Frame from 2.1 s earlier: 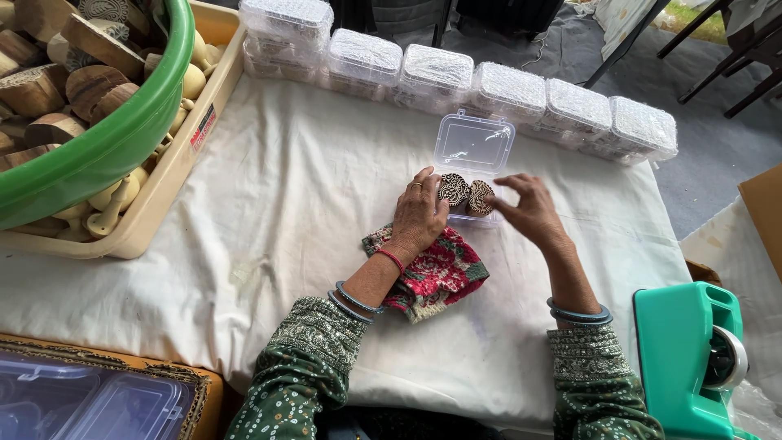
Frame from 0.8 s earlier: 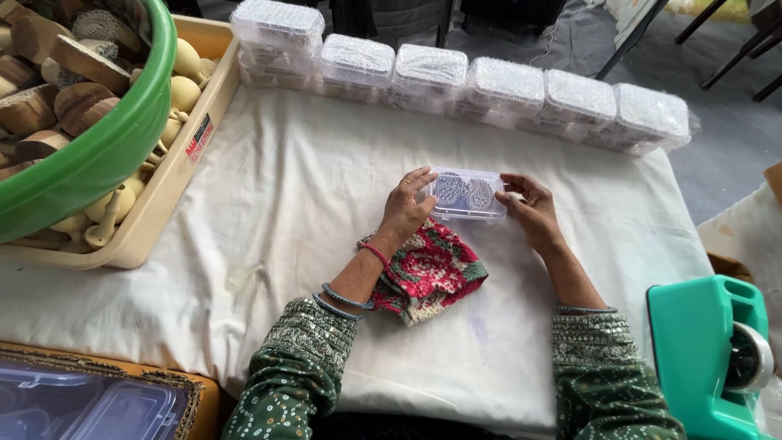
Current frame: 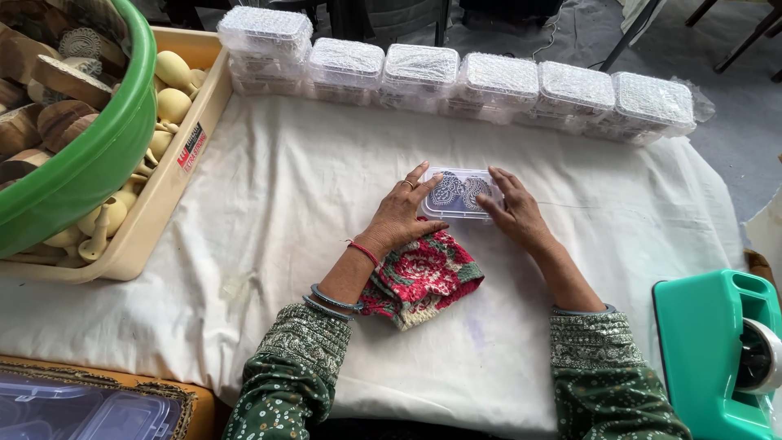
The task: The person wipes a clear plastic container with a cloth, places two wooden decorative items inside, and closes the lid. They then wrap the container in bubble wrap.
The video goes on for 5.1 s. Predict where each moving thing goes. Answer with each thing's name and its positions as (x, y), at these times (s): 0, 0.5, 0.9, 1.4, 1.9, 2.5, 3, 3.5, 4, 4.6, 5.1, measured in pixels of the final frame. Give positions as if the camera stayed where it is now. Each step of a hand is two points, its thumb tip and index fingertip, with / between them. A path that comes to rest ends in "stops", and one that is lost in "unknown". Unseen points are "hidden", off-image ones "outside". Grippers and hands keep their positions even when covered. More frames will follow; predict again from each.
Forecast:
clear plastic container with hinged lid: (462, 196) (462, 195) (462, 195) (464, 196) (466, 198) (478, 193) stops
red and green floral cloth: (424, 277) (424, 277) (424, 277) (424, 277) (424, 277) (424, 277) (407, 284) (561, 263) (598, 268) stops
left hand: (447, 229)/(439, 175) (447, 227)/(441, 176) (446, 228)/(441, 183) (452, 229)/(443, 176) (439, 218)/(434, 157) (440, 198)/(432, 171) (426, 193)/(427, 182) (436, 222)/(434, 182) (450, 226)/(453, 184) stops
right hand: (484, 196)/(493, 167) (482, 228)/(488, 169) (481, 227)/(488, 169) (481, 231)/(490, 171) (478, 236)/(495, 169) (474, 243)/(487, 202) (440, 290)/(428, 276) (575, 277)/(579, 254) outside outside outside

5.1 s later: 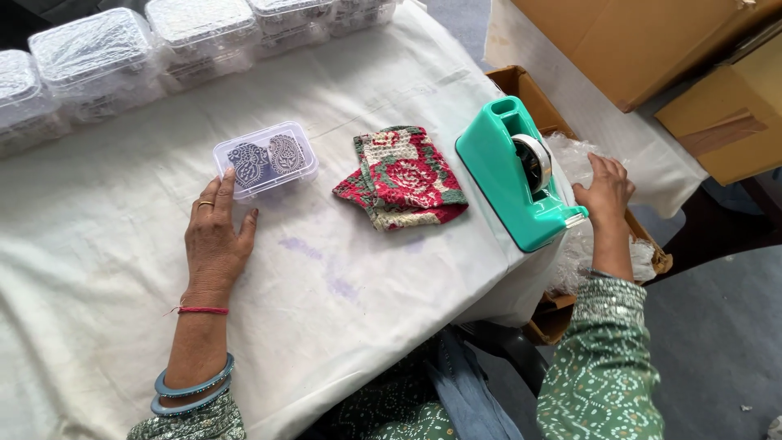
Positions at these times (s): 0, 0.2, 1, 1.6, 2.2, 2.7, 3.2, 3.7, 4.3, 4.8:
bubble wrap sheet: (574, 177) (577, 171) (592, 211) (297, 240) (307, 237) (302, 237) (306, 220) (312, 251) (323, 248) (303, 231)
left hand: (255, 214)/(231, 170) (253, 215)/(228, 172) (253, 212)/(222, 169) (274, 226)/(232, 179) (232, 229)/(230, 186) (239, 224)/(238, 190) (236, 231)/(248, 194) (257, 219)/(259, 203) (288, 238)/(268, 231) (236, 218)/(239, 215)
right hand: (578, 184)/(590, 156) (581, 188)/(591, 171) (550, 217)/(549, 208) (278, 208)/(253, 177) (307, 223)/(294, 182) (313, 201)/(302, 181) (325, 148)/(319, 142) (304, 195)/(300, 202) (302, 215)/(298, 212) (312, 199)/(307, 198)

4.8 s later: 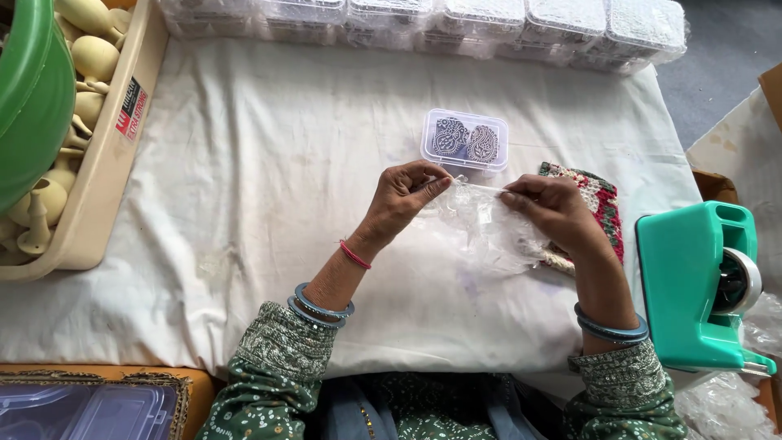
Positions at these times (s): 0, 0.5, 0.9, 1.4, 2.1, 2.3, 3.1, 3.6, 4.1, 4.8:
bubble wrap sheet: (485, 222) (546, 219) (486, 213) (458, 202) (484, 168) (480, 160) (477, 152) (476, 152) (485, 148) (468, 145)
left hand: (446, 182)/(449, 181) (400, 150)/(415, 126) (461, 196)/(451, 158) (421, 164)/(421, 169) (404, 148)/(407, 152) (407, 153)/(403, 149) (484, 169)/(474, 120) (485, 172)/(468, 117) (486, 172)/(469, 114) (480, 156)/(459, 105)
right hand: (506, 201)/(500, 198) (541, 185)/(534, 185) (513, 182)/(505, 187) (489, 195)/(495, 180) (529, 106)/(553, 127) (502, 91)/(526, 102) (529, 73)/(536, 74) (543, 130)/(544, 119) (539, 144)/(540, 144) (529, 125)/(526, 104)

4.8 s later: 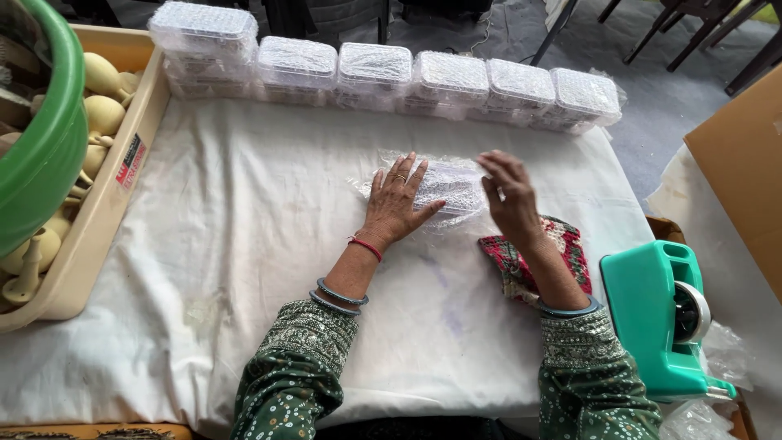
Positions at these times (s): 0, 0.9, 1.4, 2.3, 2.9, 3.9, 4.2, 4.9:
left hand: (444, 205)/(424, 162) (385, 167)/(381, 165) (392, 178)/(379, 141) (367, 168)/(350, 137) (455, 223)/(443, 170) (451, 226)/(444, 172) (450, 224)/(443, 170) (413, 150)/(393, 177)
right hand: (484, 178)/(480, 161) (460, 194)/(468, 165) (460, 196)/(470, 165) (445, 224)/(463, 168) (509, 170)/(510, 160) (509, 181)/(507, 171) (460, 200)/(470, 161) (498, 164)/(479, 190)

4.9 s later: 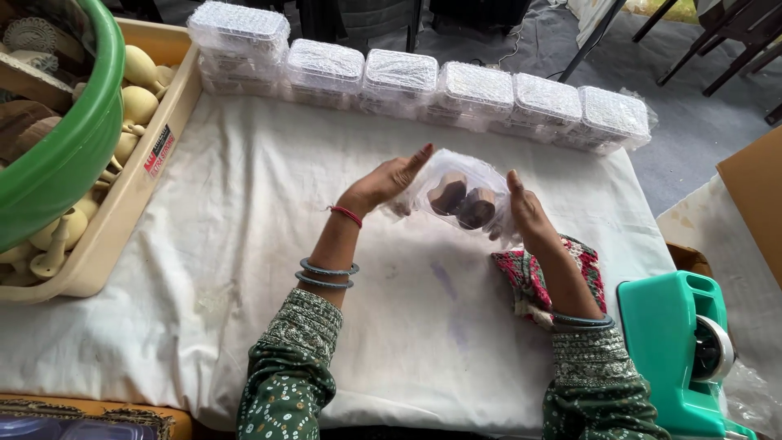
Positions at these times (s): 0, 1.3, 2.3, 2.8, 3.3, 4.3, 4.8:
clear plastic container with hinged lid: (462, 198) (449, 210) (449, 206) (453, 210) (452, 204) (444, 205) (445, 201)
bubble wrap sheet: (455, 196) (433, 196) (441, 207) (447, 208) (445, 202) stops
left hand: (429, 157)/(407, 182) (436, 220)/(454, 200) (457, 221)/(454, 185) (457, 194)/(455, 182) (451, 228)/(453, 191) (440, 184)/(437, 181) (422, 183)/(411, 182)
right hand: (514, 177)/(493, 201) (463, 166)/(468, 159) (448, 236)/(454, 213) (455, 259)/(453, 234) (467, 211)/(472, 209) (452, 209)/(462, 177) (453, 209)/(462, 179)

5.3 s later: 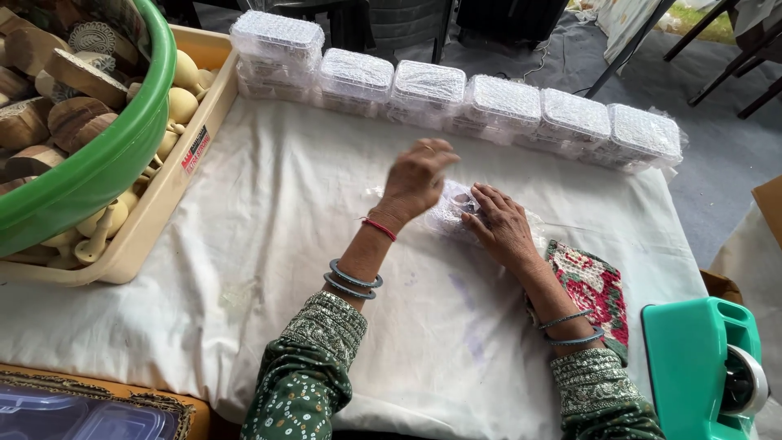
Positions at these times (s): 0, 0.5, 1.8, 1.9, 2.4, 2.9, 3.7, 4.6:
left hand: (441, 175)/(451, 162) (455, 197)/(457, 193) (466, 218)/(467, 204) stops
right hand: (465, 217)/(476, 187) (466, 216)/(474, 188) (528, 233)/(533, 234) (545, 226)/(549, 228) (503, 238)/(506, 227) (507, 239)/(508, 233) (498, 208)/(497, 204) (527, 175)/(535, 173)

